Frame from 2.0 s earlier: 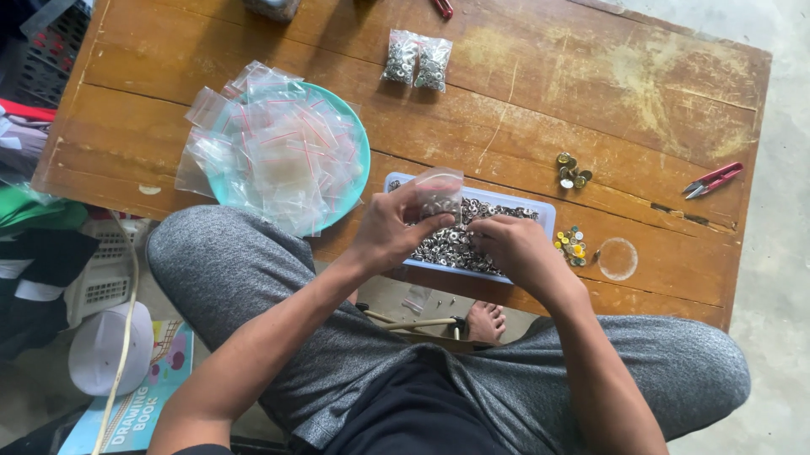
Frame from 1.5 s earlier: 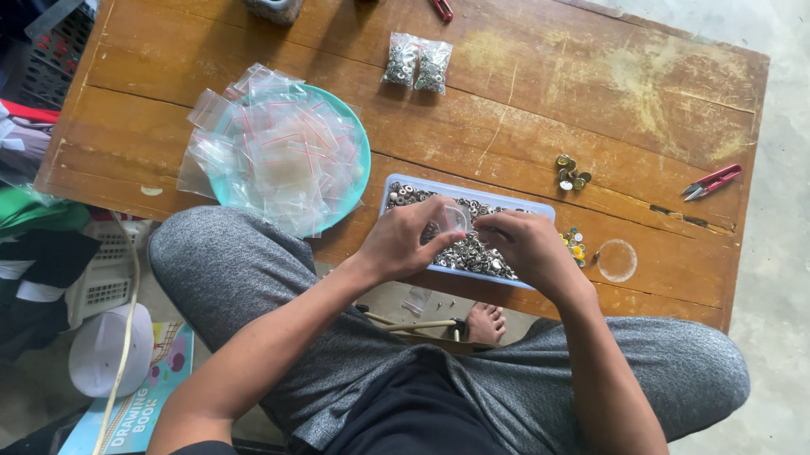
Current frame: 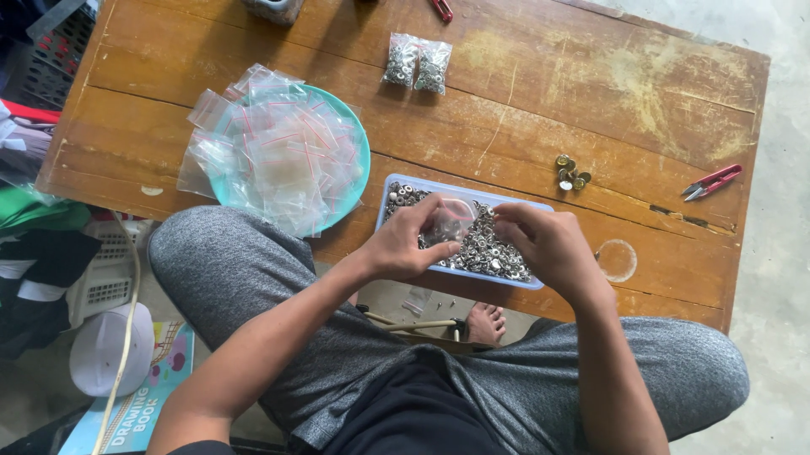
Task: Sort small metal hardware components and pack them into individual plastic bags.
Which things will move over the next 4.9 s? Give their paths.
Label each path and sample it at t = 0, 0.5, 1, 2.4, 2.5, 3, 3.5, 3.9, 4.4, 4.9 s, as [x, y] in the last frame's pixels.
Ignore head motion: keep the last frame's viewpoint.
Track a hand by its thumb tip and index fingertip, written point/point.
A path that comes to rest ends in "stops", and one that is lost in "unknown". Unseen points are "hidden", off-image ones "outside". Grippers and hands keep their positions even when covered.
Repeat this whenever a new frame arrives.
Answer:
small clear zip bag of metal snaps: [447, 222] [440, 204] [428, 205] [435, 214] [435, 215] [435, 216] [449, 230] [452, 235] stops
left hand: [460, 247]/[458, 220] [460, 225]/[455, 197] [456, 218]/[443, 194] [458, 225]/[451, 211] [458, 224]/[452, 210] [459, 226]/[452, 211] [462, 242]/[455, 224] [466, 247]/[456, 230] [469, 252]/[459, 231] [462, 261]/[477, 223]
right hand: [503, 230]/[494, 212] [477, 230]/[483, 209] [487, 232]/[475, 217] [488, 232]/[480, 221] [475, 238]/[472, 215] [488, 232]/[479, 218] [497, 232]/[482, 208] [479, 241]/[469, 219] [481, 240]/[471, 217] [485, 230]/[481, 211]

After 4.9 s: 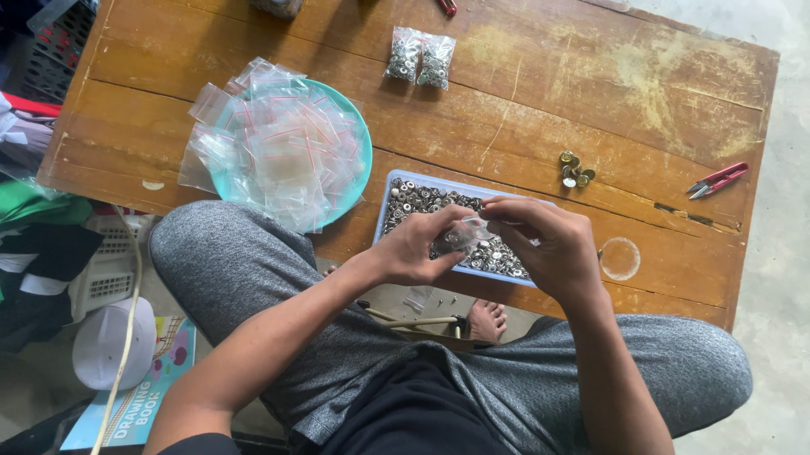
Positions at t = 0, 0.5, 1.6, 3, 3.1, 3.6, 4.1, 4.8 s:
small clear zip bag of metal snaps: [461, 235] [460, 231] [437, 209] [448, 228] [451, 228] [452, 230] [453, 230] [434, 195]
left hand: [465, 259]/[481, 221] [472, 257]/[474, 230] [464, 226]/[446, 214] [466, 241]/[454, 227] [468, 243]/[453, 229] [473, 249]/[463, 234] [471, 249]/[465, 231] [448, 218]/[454, 177]
right hand: [489, 228]/[486, 208] [485, 238]/[476, 234] [456, 237]/[452, 228] [489, 224]/[475, 204] [482, 227]/[472, 208] [479, 224]/[469, 213] [495, 219]/[483, 205] [444, 243]/[439, 221]

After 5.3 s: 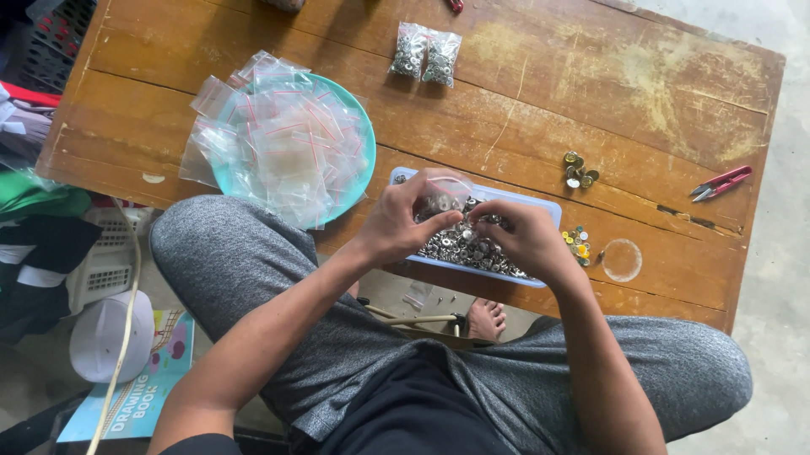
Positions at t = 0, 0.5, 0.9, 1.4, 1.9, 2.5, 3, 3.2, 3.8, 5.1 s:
small clear zip bag of metal snaps: [443, 196] [438, 203] [444, 219] [456, 229] [459, 232] [464, 228] [453, 213] [440, 200] [439, 191] [428, 185]
left hand: [462, 219]/[458, 184] [458, 213]/[451, 201] [464, 228]/[452, 217] [477, 249]/[457, 233] [483, 253]/[463, 235] [478, 249]/[476, 228] [468, 217]/[470, 210] [463, 205]/[459, 200] [459, 206]/[449, 187] [451, 188]/[444, 182]
right hand: [477, 231]/[469, 216] [484, 227]/[477, 208] [507, 218]/[492, 202] [479, 232]/[470, 212] [479, 226]/[473, 210] [492, 217]/[487, 200] [506, 214]/[501, 203] [503, 222]/[489, 210] [450, 243]/[443, 225] [439, 239]/[432, 235]

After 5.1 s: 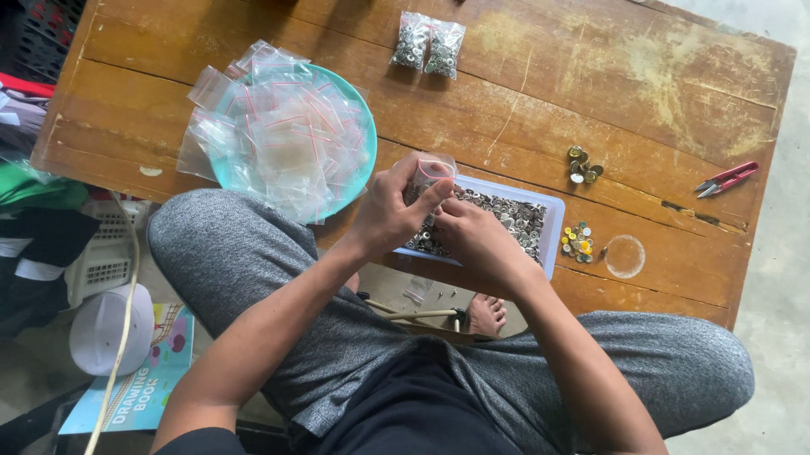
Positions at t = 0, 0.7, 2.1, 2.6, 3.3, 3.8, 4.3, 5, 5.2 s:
small clear zip bag of metal snaps: [430, 178] [433, 181] [441, 196] [443, 200] [459, 222] [463, 221] [467, 223] [450, 199] [452, 202]
pinch of silver metal snaps: hidden [488, 210] [504, 206] [498, 208] [482, 219] hidden hidden hidden hidden
left hand: [454, 182]/[446, 176] [455, 185]/[449, 180] [464, 204]/[457, 199] [464, 206]/[459, 200] [475, 237]/[465, 227] [479, 245]/[481, 215] [467, 246]/[479, 223] [471, 222]/[462, 199] [470, 227]/[459, 204]
right hand: [441, 234]/[433, 230] [491, 215]/[478, 199] [507, 205]/[492, 193] [511, 216]/[490, 195] [489, 228]/[481, 209] [498, 219]/[485, 207] [495, 215]/[490, 205] [484, 223]/[496, 202] [476, 231]/[475, 208]

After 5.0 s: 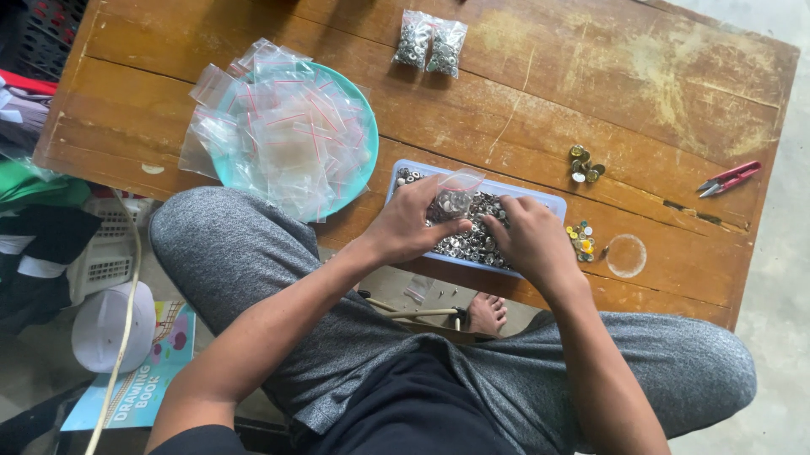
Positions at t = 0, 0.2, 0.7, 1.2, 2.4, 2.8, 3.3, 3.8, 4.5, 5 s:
small clear zip bag of metal snaps: [453, 197] [455, 201] [455, 203] [460, 208] [447, 198] [446, 197] [443, 199] [443, 199] [441, 198] [433, 185]
left hand: [474, 220]/[466, 198] [473, 225]/[462, 203] [472, 223]/[465, 208] [469, 228]/[473, 204] [473, 216]/[454, 209] [470, 221]/[463, 187] [472, 212]/[462, 200] [472, 214]/[460, 199] [469, 211]/[460, 199] [456, 194]/[450, 197]
right hand: [487, 221]/[499, 201] [479, 230]/[477, 206] [508, 216]/[501, 203] [522, 214]/[509, 196] [482, 225]/[473, 212] [498, 220]/[491, 206] [503, 208]/[496, 199] [475, 241]/[469, 219] [494, 214]/[489, 195] [468, 208]/[470, 194]

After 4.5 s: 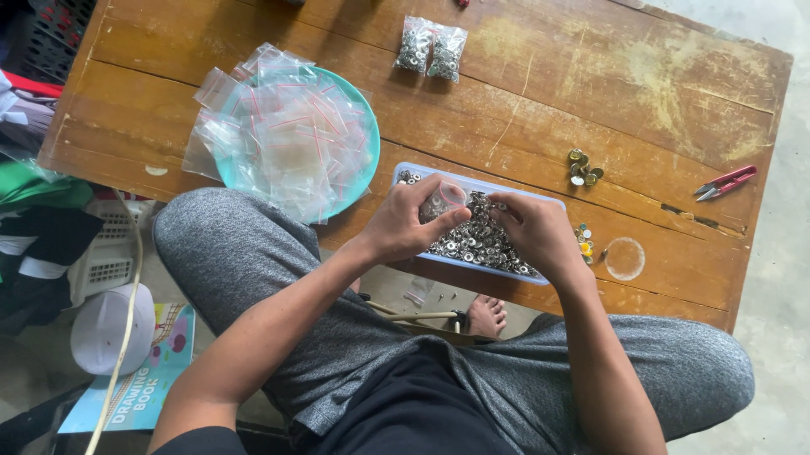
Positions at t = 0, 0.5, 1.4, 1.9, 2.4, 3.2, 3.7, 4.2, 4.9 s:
small clear zip bag of metal snaps: [442, 201] [435, 188] [433, 185] [436, 186] [435, 193] [455, 219] [458, 224] [456, 218] [452, 198]
left hand: [470, 213]/[461, 202] [457, 197]/[451, 199] [453, 188]/[447, 197] [457, 189]/[451, 196] [458, 195]/[450, 204] [469, 232]/[452, 220] [473, 239]/[457, 225] [474, 234]/[464, 216] [470, 217]/[470, 190]
right hand: [494, 217]/[489, 198] [468, 211]/[470, 198] [483, 217]/[473, 202] [470, 256]/[465, 228] [469, 233]/[462, 224] [497, 213]/[490, 200] [489, 226]/[478, 205] [501, 218]/[497, 204] [484, 231]/[479, 213]

